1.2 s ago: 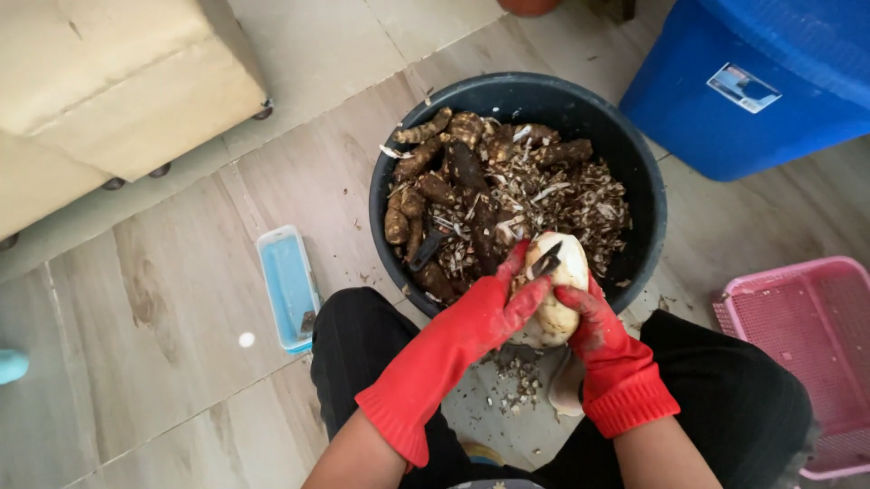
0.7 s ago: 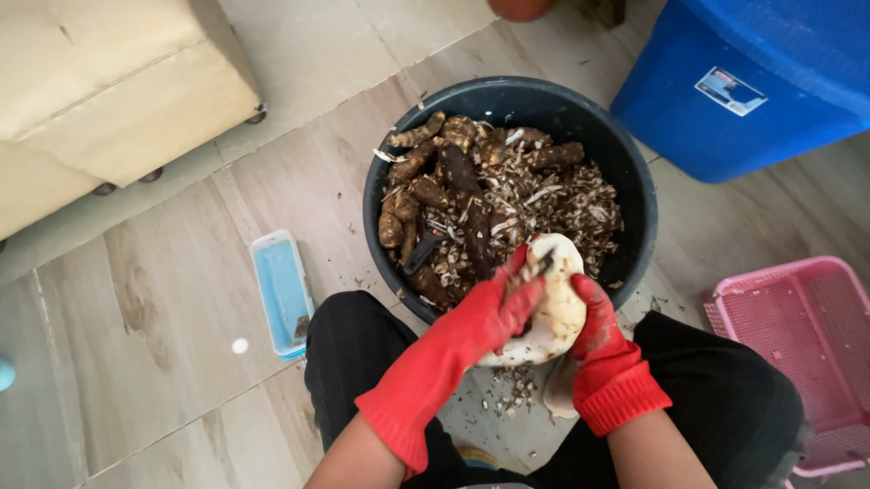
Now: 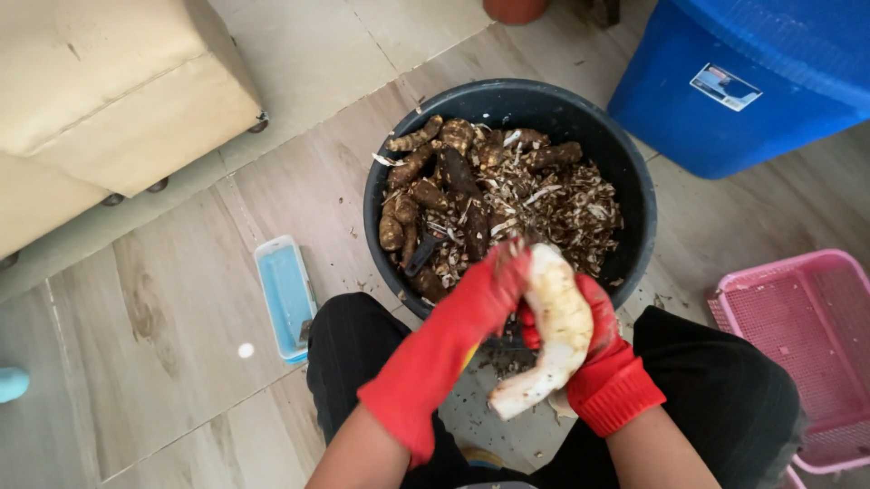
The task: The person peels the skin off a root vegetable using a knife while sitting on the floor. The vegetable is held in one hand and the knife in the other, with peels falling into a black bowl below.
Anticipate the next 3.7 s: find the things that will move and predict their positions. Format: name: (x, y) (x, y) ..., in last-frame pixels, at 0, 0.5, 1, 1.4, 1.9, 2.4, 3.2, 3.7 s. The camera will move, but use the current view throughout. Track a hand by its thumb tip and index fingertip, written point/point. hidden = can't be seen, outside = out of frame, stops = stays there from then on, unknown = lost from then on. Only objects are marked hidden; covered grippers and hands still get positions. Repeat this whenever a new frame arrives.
large curved peeled white root vegetable: (563, 326) (543, 299) (540, 309) (541, 297) (542, 285) (565, 277) (655, 264) (654, 266)
small yellow-handled knife: (495, 302) (524, 281) (501, 269) (513, 292) (460, 317) (504, 284) (584, 309) (553, 292)
left hand: (551, 254)/(555, 304) (534, 293)/(499, 245) (542, 276)/(506, 251) (525, 312)/(506, 269) (479, 250)/(477, 256) (520, 301)/(508, 271) (592, 327)/(576, 311) (573, 315)/(547, 302)
right hand: (568, 271)/(517, 268) (542, 255)/(520, 243) (540, 259)/(523, 241) (556, 250)/(535, 237) (579, 248)/(542, 244) (610, 241)/(554, 229) (726, 287)/(663, 231) (730, 280)/(664, 228)

